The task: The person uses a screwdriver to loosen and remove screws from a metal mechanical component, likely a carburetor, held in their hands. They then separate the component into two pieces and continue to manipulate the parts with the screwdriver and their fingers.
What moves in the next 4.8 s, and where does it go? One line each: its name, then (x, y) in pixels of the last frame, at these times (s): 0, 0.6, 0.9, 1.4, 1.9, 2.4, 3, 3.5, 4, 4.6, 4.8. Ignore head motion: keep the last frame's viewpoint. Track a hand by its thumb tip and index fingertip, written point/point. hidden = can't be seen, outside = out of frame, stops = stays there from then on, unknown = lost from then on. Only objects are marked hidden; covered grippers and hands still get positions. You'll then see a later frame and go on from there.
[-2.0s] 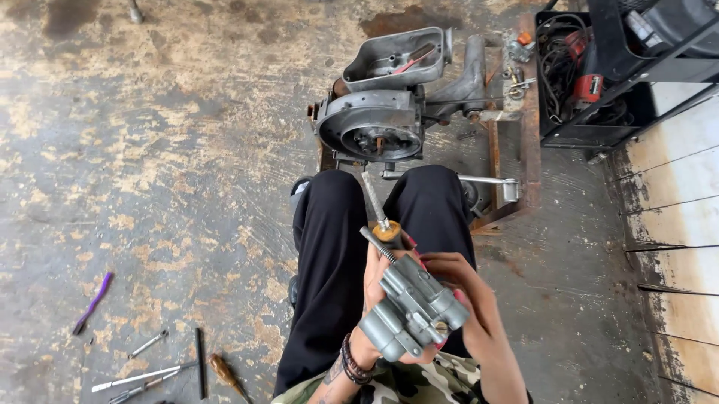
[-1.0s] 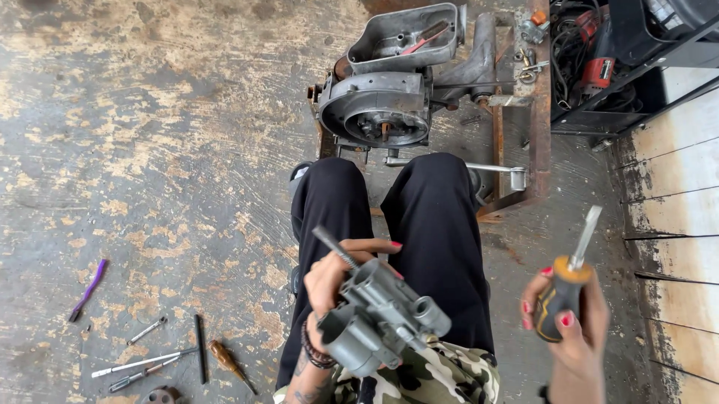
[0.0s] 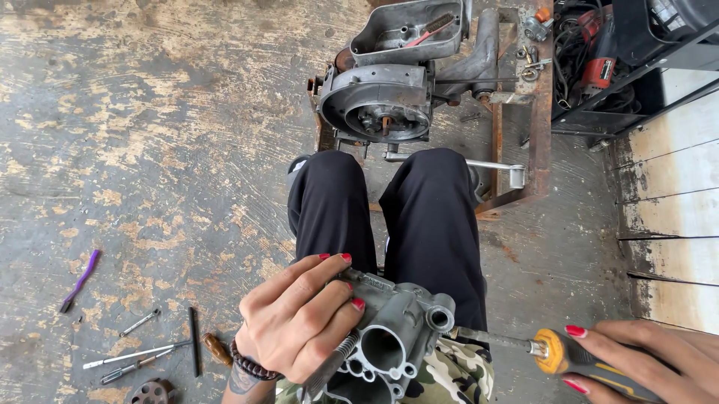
grey metal carburetor body: (380, 337) (386, 332) (394, 324) (400, 305) (422, 296) (422, 250) (430, 201) (399, 161) (388, 139) (378, 134) (372, 134)
orange and black flathead screwdriver: (554, 352) (562, 352) (560, 342) (555, 331) (532, 267) (522, 269) (487, 235) (454, 207) (424, 218) (424, 222) (421, 231)
left hand: (332, 322)/(354, 307) (349, 309)/(364, 301) (358, 306)/(371, 290) (377, 278)/(378, 266) (407, 283)/(406, 248) (429, 291)/(426, 215) (380, 208)/(409, 186) (375, 139)/(402, 132) (353, 115)/(377, 111) (351, 115)/(364, 121) (347, 114)/(360, 123)
right hand: (577, 378)/(575, 326) (583, 371)/(586, 331) (582, 365)/(583, 324) (579, 359)/(562, 322) (485, 319)/(506, 280) (449, 279)/(491, 262) (433, 240)/(471, 218) (427, 218)/(444, 206) (426, 232)/(430, 224) (429, 235)/(426, 229) (428, 246)/(431, 235)

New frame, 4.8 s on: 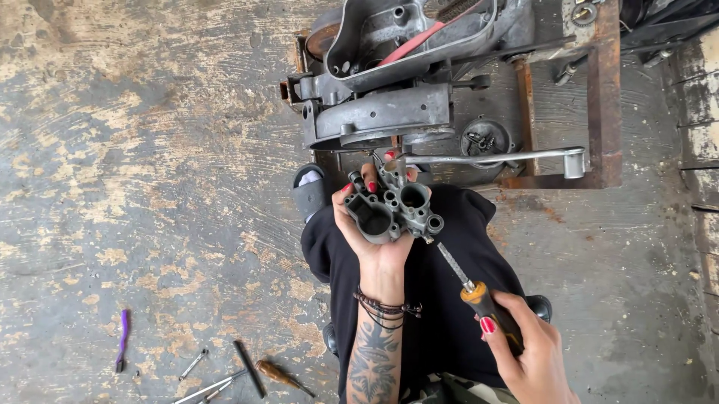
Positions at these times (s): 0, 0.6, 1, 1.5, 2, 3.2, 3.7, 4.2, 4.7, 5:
grey metal carburetor body: (392, 205) (387, 211) (385, 212) (387, 210) (391, 213) (381, 214) (357, 220) (344, 224) (350, 218) (382, 217)
orange and black flathead screwdriver: (475, 295) (468, 295) (469, 291) (472, 292) (470, 295) (462, 292) (501, 110) (456, 65) (419, 29) (419, 29)
left hand: (350, 185)/(372, 191) (347, 193)/(366, 196) (345, 197)/(362, 199) (346, 199)/(362, 197) (352, 200)/(364, 199) (341, 205)/(355, 204) (319, 224)/(335, 218) (305, 224)/(324, 217) (315, 215)/(329, 190) (338, 200)/(367, 158)
right hand: (489, 321)/(488, 296) (479, 322)/(480, 297) (473, 323)/(487, 297) (480, 320)/(486, 297) (482, 323)/(487, 298) (474, 316)/(464, 284) (510, 140)/(529, 102) (394, 60)/(398, 15) (502, 81)/(526, 37) (546, 217)/(540, 210)

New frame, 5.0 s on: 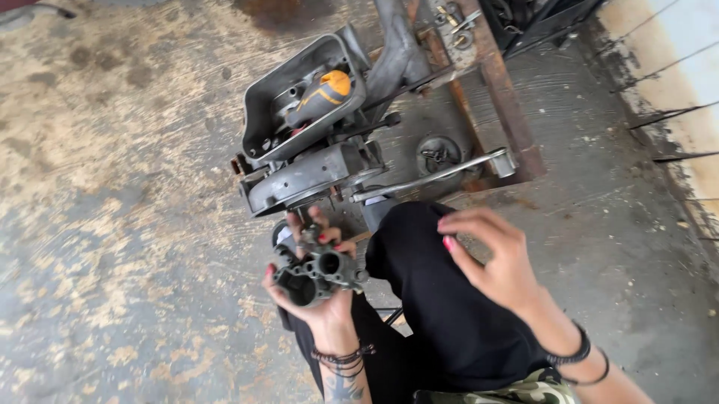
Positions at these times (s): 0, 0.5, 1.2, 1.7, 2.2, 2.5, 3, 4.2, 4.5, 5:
grey metal carburetor body: (316, 272) (335, 284) (364, 262) (394, 252) (373, 248) (353, 250) (330, 269) (301, 273) (284, 278) (288, 273)
left hand: (270, 269)/(290, 224) (300, 287)/(300, 248) (309, 296)/(259, 226) (338, 282)/(341, 256) (369, 313)/(324, 214) (344, 276)/(333, 242) (302, 300)/(331, 216) (245, 299)/(292, 228) (231, 295)/(275, 230) (234, 287)/(277, 222)
right hand: (448, 236)/(441, 231) (361, 316)/(368, 264) (392, 251)/(372, 240) (409, 245)/(385, 237) (405, 255)/(397, 236) (374, 276)/(384, 241) (370, 293)/(374, 261) (506, 222)/(495, 226) (496, 201)/(486, 205) outside

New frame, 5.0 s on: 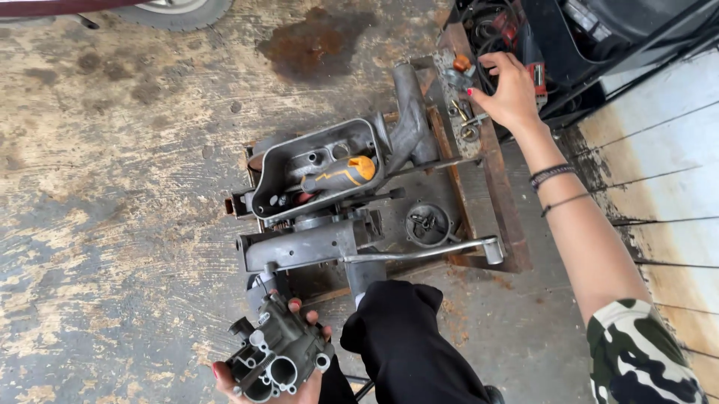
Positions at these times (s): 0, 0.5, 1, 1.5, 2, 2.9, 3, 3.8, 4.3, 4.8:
grey metal carburetor body: (276, 353) (276, 347) (278, 339) (323, 360) outside outside outside outside outside outside
carburetor cover with orange float: (460, 73) (460, 77) (479, 98) (547, 260) outside outside outside outside outside outside
left hand: (216, 364)/(273, 294) (216, 359)/(274, 294) (217, 359)/(273, 295) (267, 378)/(323, 319) outside/(412, 392) outside outside outside outside outside
right hand: (471, 90)/(479, 62) (456, 93)/(457, 64) (490, 107)/(486, 88) (574, 261)/(535, 236) outside outside outside outside outside outside

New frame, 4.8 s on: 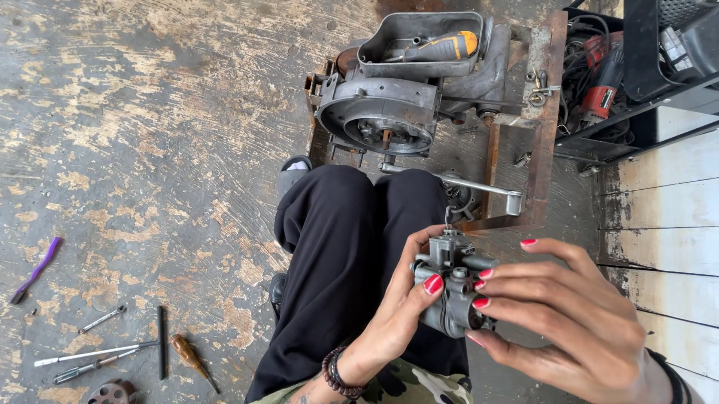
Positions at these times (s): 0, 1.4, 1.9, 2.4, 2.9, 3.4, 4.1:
grey metal carburetor body: (447, 286) (446, 294) (442, 287) (447, 292) (441, 287) (441, 283) (495, 106)
carburetor cover with orange float: (463, 297) (470, 306) (457, 298) (439, 303) (429, 301) (433, 302) (469, 104)
left hand: (436, 279)/(448, 231) (445, 334)/(451, 230) (433, 319)/(451, 231) (427, 336)/(468, 242) (423, 343)/(466, 241) (440, 337)/(446, 224) (484, 111)/(501, 83)
right hand: (465, 329)/(479, 306) (470, 335)/(500, 308) (468, 323)/(467, 293) (444, 339)/(451, 299) (438, 337)/(437, 302) (491, 350)/(509, 293) (527, 245)/(524, 240)

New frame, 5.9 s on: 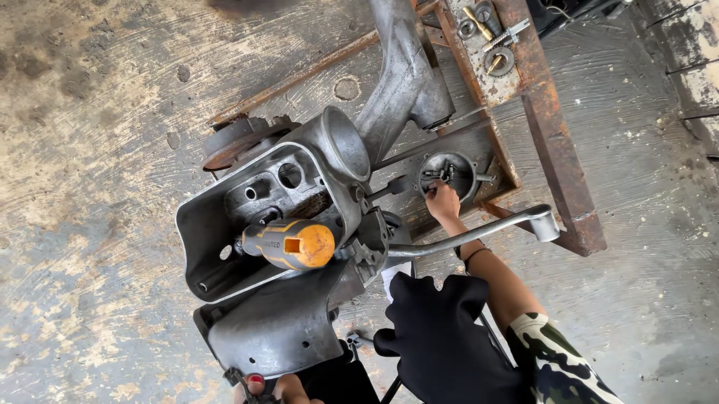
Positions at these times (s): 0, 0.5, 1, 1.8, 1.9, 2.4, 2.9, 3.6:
small metal screw: hidden hidden hidden (493, 285) (520, 324) outside outside outside
right hand: (430, 193)/(430, 188) (436, 198)/(435, 193) (435, 195)/(438, 195) (479, 292)/(475, 283) (505, 325)/(496, 312) outside outside outside

